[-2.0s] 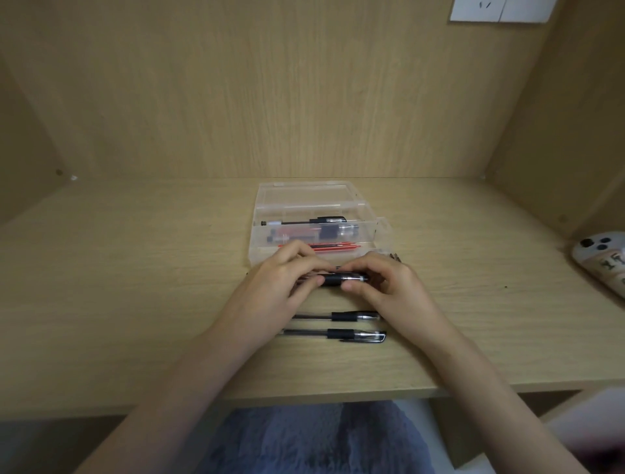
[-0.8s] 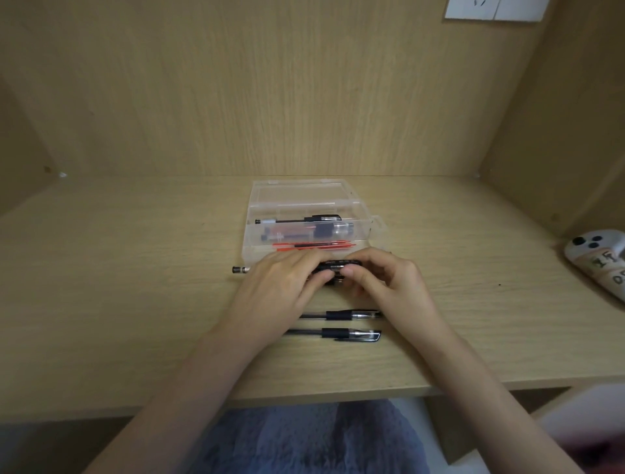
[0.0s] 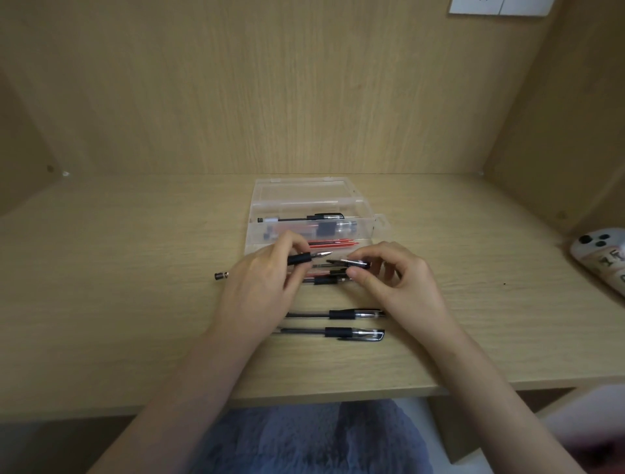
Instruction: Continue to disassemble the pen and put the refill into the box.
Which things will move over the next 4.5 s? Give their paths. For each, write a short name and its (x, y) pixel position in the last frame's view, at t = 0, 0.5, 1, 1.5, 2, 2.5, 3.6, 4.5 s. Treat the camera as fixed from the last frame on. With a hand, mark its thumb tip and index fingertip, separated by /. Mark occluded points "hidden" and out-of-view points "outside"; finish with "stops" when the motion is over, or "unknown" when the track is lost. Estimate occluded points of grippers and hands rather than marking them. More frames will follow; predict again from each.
black gel pen: (277, 264) (293, 272) (299, 280) (301, 277) (295, 271) (299, 273) (298, 275) (292, 267)
clear pen cap with black clip: (352, 263) (337, 301) stops
silver pen tip cone: (323, 254) (339, 270) (346, 278) (356, 269) (344, 282) (344, 293) stops
black ink refill: hidden hidden hidden hidden (341, 262) (348, 258) (405, 287) (405, 287)
left hand: (311, 262)/(305, 249) (326, 278)/(327, 265) (338, 281)/(338, 271) (330, 281)/(322, 268) (325, 273)/(319, 261) (330, 276)/(323, 261) (331, 279)/(324, 267) (323, 260)/(317, 250)
right hand: (347, 271)/(347, 261) (340, 282)/(337, 266) (342, 280)/(338, 277) (347, 277)/(348, 266) (338, 285)/(337, 274) (360, 260)/(356, 255) (390, 219)/(379, 224) (324, 238)/(334, 255)

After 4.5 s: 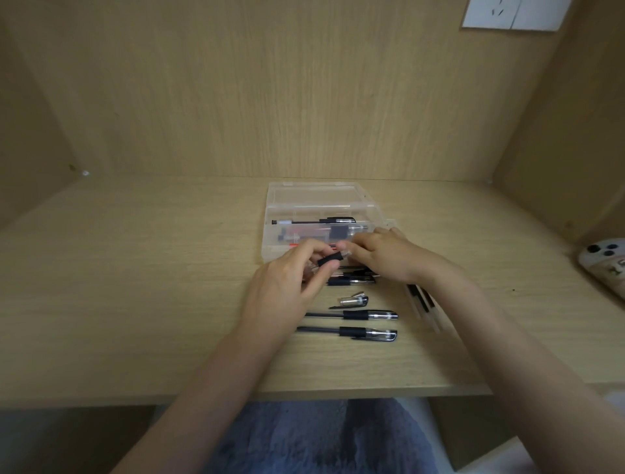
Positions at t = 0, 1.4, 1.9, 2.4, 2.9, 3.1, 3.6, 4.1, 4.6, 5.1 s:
silver pen tip cone: (358, 294) (358, 294) (358, 294) (358, 294) (358, 294) (358, 294) (359, 294) (359, 291) (364, 279) (362, 246)
black ink refill: hidden (349, 242) (356, 237) (387, 228) (375, 236) (348, 247) (342, 250) (343, 251) (344, 253) (346, 255)
left hand: (340, 262)/(333, 252) (333, 257)/(330, 249) (327, 253)/(328, 246) (329, 256)/(328, 249) (331, 262)/(328, 252) (331, 262)/(328, 251) (330, 260)/(328, 250) (330, 261)/(329, 251) (331, 263)/(330, 253) (334, 266)/(331, 256)
right hand: (338, 241)/(346, 258) (354, 231)/(348, 230) (377, 229)/(363, 225) (416, 211)/(398, 219) (397, 219)/(377, 226) (348, 253)/(340, 258) (357, 292)/(346, 286) (360, 291)/(344, 285) (364, 284)/(361, 280) (365, 250)/(360, 241)

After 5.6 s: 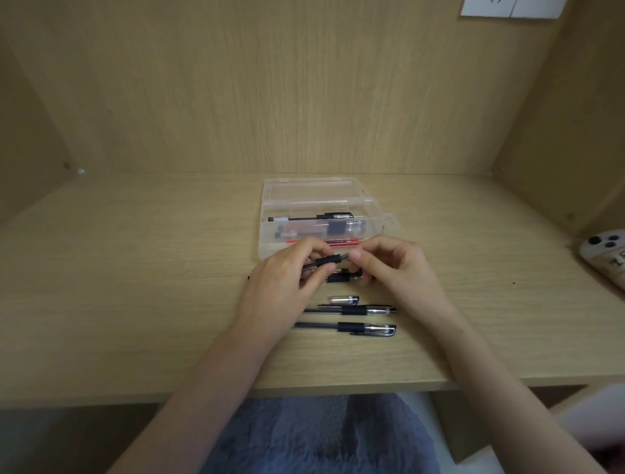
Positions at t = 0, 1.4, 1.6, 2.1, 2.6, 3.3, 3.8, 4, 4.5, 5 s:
black gel pen: (307, 266) (305, 262) (303, 262) (305, 264) (310, 270) (312, 227) (323, 204) (318, 216) stops
black gel pen: (330, 279) (330, 279) (330, 279) (330, 279) (330, 279) (330, 279) (330, 279) (330, 279) (323, 279) (323, 266)
clear pen cap with black clip: (342, 300) (340, 300) (340, 299) (368, 251) (353, 260) (348, 217) (352, 205) (343, 215) stops
clear pen cap with black clip: (361, 276) (361, 276) (361, 276) (361, 276) (361, 276) (361, 276) (361, 276) (361, 276) (361, 276) (364, 262)
left hand: (335, 267)/(333, 253) (329, 260)/(327, 247) (329, 262)/(327, 248) (331, 264)/(330, 249) (336, 269)/(331, 261) (327, 229)/(328, 214) (336, 210)/(339, 204) (330, 203)/(333, 200) (336, 286)/(342, 273) (329, 267)/(339, 252)
right hand: (350, 253)/(347, 259) (340, 300)/(335, 292) (340, 297)/(338, 294) (377, 249)/(371, 242) (354, 259)/(350, 253) (379, 239)/(368, 236) (357, 256)/(350, 275) (362, 255)/(351, 271) (365, 254)/(358, 271) (352, 269)/(349, 256)

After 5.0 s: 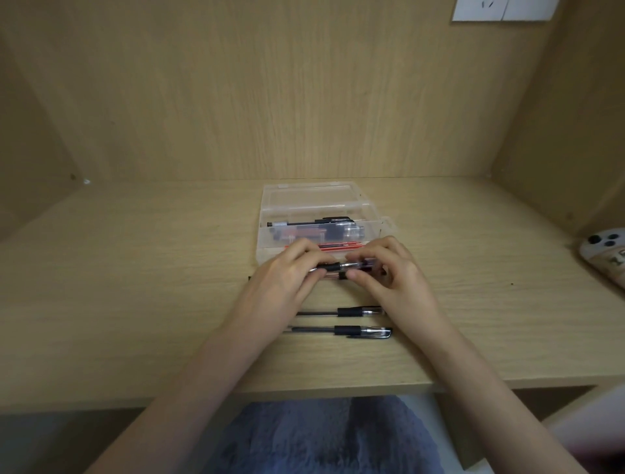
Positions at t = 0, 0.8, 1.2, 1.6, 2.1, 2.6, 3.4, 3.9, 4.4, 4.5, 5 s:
black gel pen: (312, 270) (275, 270) (290, 275) (302, 280) (305, 281) (304, 278) (306, 277) (296, 267) (300, 273) stops
clear pen cap with black clip: (358, 265) (362, 261) (339, 285) (342, 287) stops
silver pen tip cone: hidden (323, 262) (337, 269) (346, 280) (356, 274) (358, 271) (360, 269) (367, 263) (321, 298) stops
dark ink refill: hidden hidden hidden hidden hidden hidden hidden (334, 253) (342, 258) (346, 259) (384, 235)
left hand: (325, 270)/(335, 256) (333, 268)/(327, 251) (331, 279)/(326, 261) (342, 288)/(338, 274) (334, 286)/(329, 272) (335, 278)/(330, 270) (334, 278)/(337, 266) (318, 262)/(321, 257) (326, 268)/(327, 259) (335, 270)/(333, 261) (327, 270)/(331, 260)
right hand: (347, 272)/(345, 260) (360, 264)/(360, 258) (336, 288)/(339, 270) (343, 282)/(342, 280) (347, 283)/(349, 274) (351, 278)/(352, 268) (353, 278)/(354, 268) (358, 268)/(361, 262) (345, 280)/(343, 270) (352, 272)/(347, 261) (416, 215)/(408, 220)

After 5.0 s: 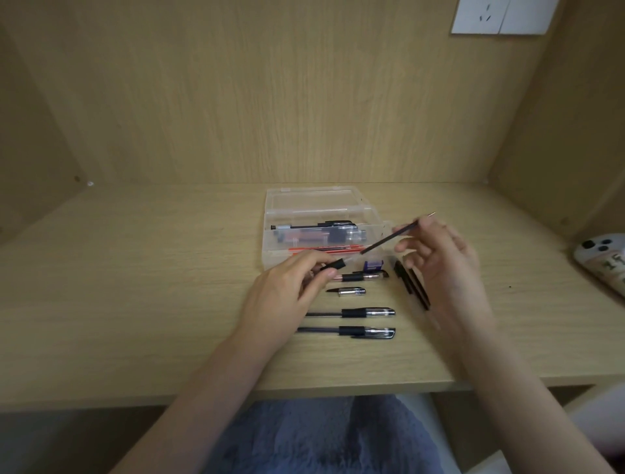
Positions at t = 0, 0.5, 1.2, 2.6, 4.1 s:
dark ink refill: (390, 237) (419, 282) (428, 292) stops
red ink refill: (329, 251) (329, 251) hidden hidden (371, 235)
left hand: (332, 272)/(335, 263) (336, 271)/(336, 265) (322, 262)/(326, 256) stops
right hand: (419, 219)/(410, 223) (403, 248)/(406, 258) (339, 235)/(348, 257) (344, 269)/(347, 268) (411, 212)/(398, 216)

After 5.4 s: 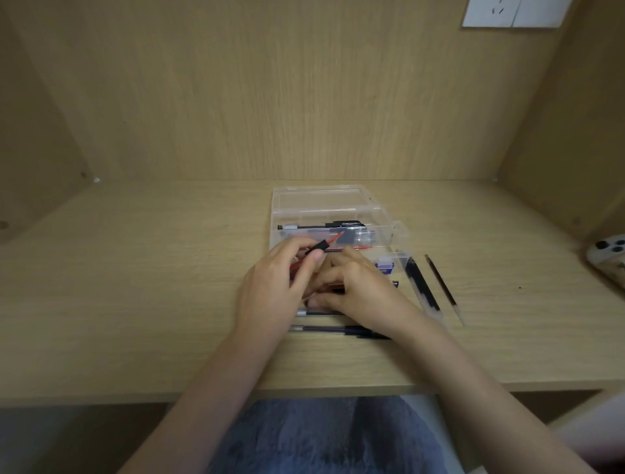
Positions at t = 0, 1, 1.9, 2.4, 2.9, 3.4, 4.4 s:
black gel pen: (297, 261) (309, 269) stops
silver pen tip cone: (309, 300) (358, 250) (356, 262) (355, 264) (357, 263) (360, 263) (354, 258)
red ink refill: (330, 240) (346, 255) hidden hidden hidden hidden hidden
left hand: (319, 251)/(319, 246) (332, 267)/(334, 257) (338, 273)/(338, 263) (340, 274)/(339, 264) (339, 274)/(339, 264) (341, 274)/(340, 265) (333, 271)/(335, 260)
right hand: (306, 302)/(301, 292) (353, 257)/(351, 248) (351, 265)/(348, 257) (351, 263)/(351, 264) (359, 253)/(356, 268) (353, 266)/(351, 260) (354, 295)/(353, 291)

